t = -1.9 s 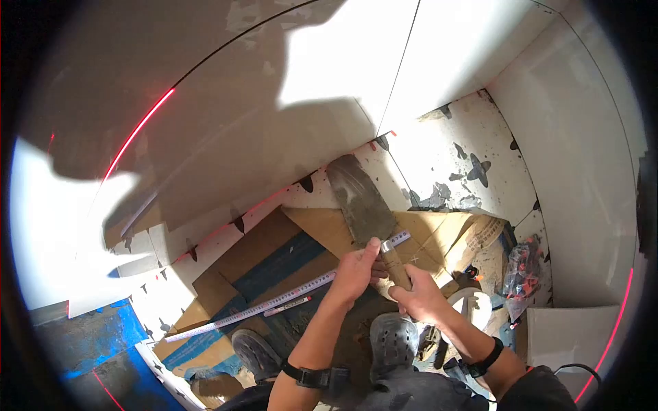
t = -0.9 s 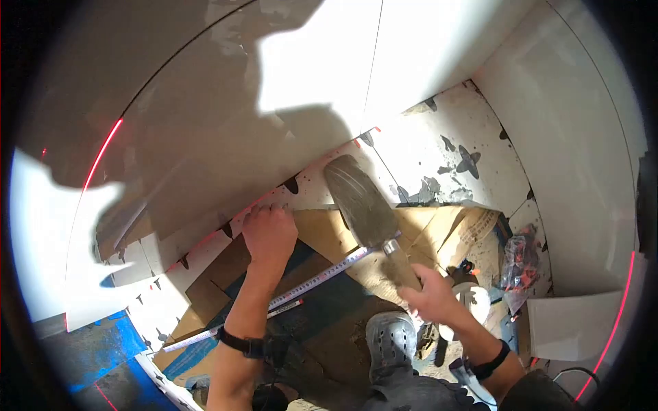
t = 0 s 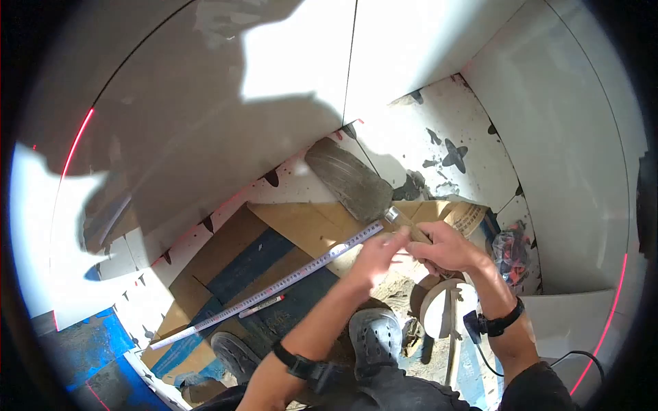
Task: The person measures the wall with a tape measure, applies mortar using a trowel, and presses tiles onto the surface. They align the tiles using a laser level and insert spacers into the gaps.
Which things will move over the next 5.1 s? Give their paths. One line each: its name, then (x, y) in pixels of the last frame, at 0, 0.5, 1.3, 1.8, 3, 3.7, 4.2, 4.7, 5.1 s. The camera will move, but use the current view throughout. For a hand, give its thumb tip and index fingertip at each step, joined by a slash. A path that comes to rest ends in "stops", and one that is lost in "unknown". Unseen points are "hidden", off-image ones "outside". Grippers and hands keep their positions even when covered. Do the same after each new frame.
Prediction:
wooden-handled trowel: (374, 201) (375, 207) (368, 202) (371, 201) (377, 203) (376, 201) (374, 203) (343, 227) (313, 243)
left hand: (404, 229)/(411, 242) (407, 224)/(412, 229) (405, 216)/(408, 225) (401, 219)/(402, 224) (411, 215)/(411, 220) (412, 212)/(415, 220) (411, 215)/(413, 224) (377, 240)/(378, 244) (343, 259)/(348, 267)
right hand: (409, 246)/(420, 255) (361, 149)/(365, 149) (341, 134)/(342, 135) stops

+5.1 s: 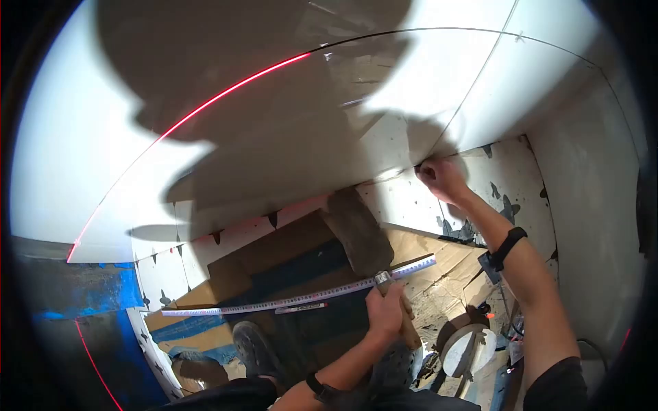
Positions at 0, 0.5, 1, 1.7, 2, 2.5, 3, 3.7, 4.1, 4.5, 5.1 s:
wooden-handled trowel: (375, 262) (351, 265) (345, 267) (404, 260) (447, 258) (459, 229) (454, 229) stops
left hand: (398, 282)/(400, 291) (375, 285)/(377, 295) (368, 288)/(371, 298) (420, 276)/(420, 301) (434, 263)/(426, 276) (404, 199)/(398, 182) (405, 202)/(402, 184) (422, 184)/(415, 179) (412, 196)/(408, 189) (415, 187)/(410, 182) (407, 202)/(398, 198)
right hand: (419, 173)/(421, 173) (418, 171)/(426, 176) (419, 173)/(426, 176) (426, 292)/(432, 281) (462, 309)/(465, 293) (485, 269)/(485, 263) (477, 269)/(478, 262) (469, 275)/(470, 269) (474, 271)/(473, 259) (474, 272)/(473, 262) (471, 273)/(472, 268)

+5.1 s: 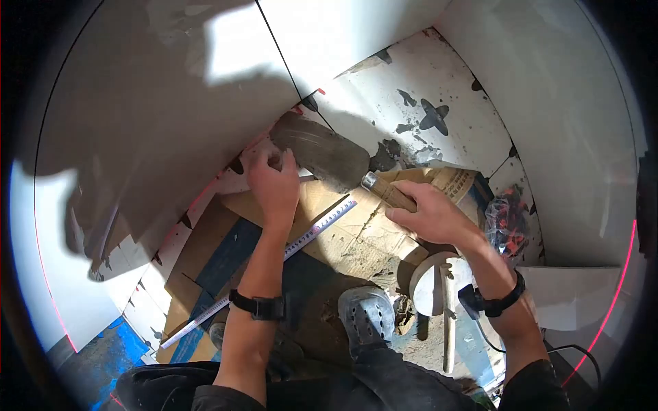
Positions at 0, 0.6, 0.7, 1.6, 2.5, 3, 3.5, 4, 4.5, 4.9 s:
wooden-handled trowel: (354, 170) (348, 171) (349, 172) (332, 196) (273, 225) (259, 228) (262, 229) (261, 234) (261, 235) (268, 231)
left hand: (289, 151)/(280, 151) (291, 136)/(296, 137) (290, 138)/(294, 139) (281, 138)/(274, 148) (219, 199)/(226, 197) (214, 206)/(225, 208) (222, 214)/(232, 232) (222, 216)/(230, 231) (219, 218)/(229, 222) (217, 220)/(227, 219)
right hand: (391, 211)/(396, 202) (386, 216)/(391, 205) (385, 218)/(392, 207) (302, 112)/(312, 109) (292, 251)/(303, 238) (273, 259)/(279, 247) (279, 256)/(282, 243) (274, 265)/(285, 257) (281, 264)/(290, 249) (299, 181)/(304, 176)

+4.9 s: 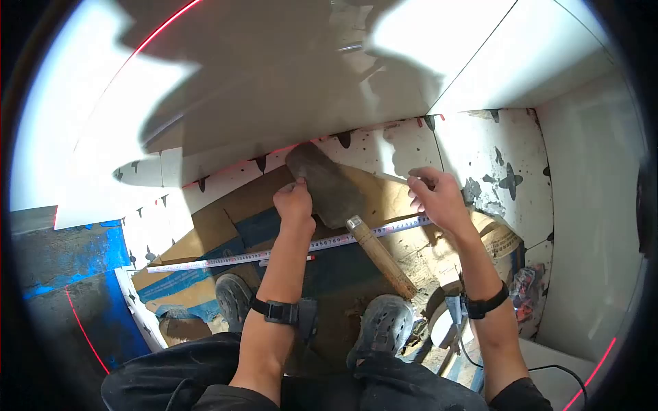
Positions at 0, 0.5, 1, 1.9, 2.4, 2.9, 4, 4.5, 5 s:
right hand: (412, 179)/(410, 178) (427, 140)/(429, 142) (423, 123)/(424, 123) (426, 125)/(426, 123) (422, 129)/(424, 124) stops

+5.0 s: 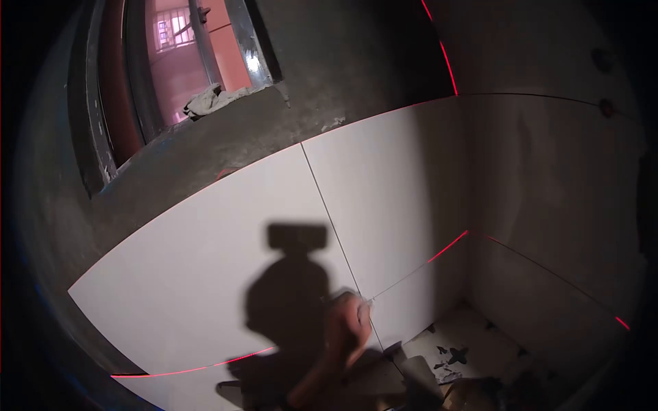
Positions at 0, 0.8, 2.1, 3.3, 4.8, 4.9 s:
wooden-handled trowel: hidden (430, 394) (420, 369) (411, 366) stops

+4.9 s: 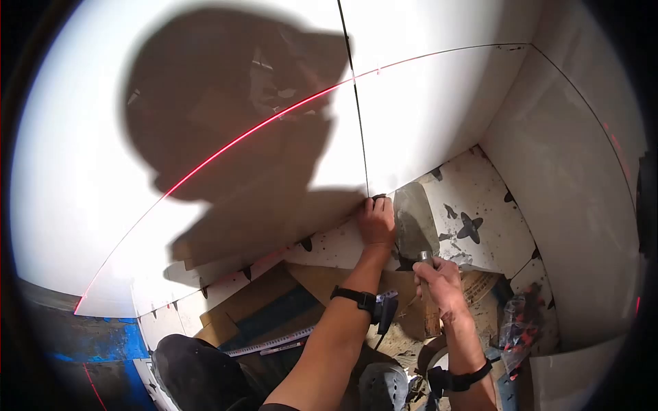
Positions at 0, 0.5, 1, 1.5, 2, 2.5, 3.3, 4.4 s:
wooden-handled trowel: (421, 243) (421, 245) (423, 247) (431, 271) (451, 274) (459, 351) stops
left hand: (389, 207)/(389, 203) (389, 208)/(388, 202) (387, 214)/(387, 202) (393, 211)/(389, 208) (385, 230)/(372, 230) (227, 310)/(214, 269) (196, 325)/(197, 307) (221, 312)/(222, 296)

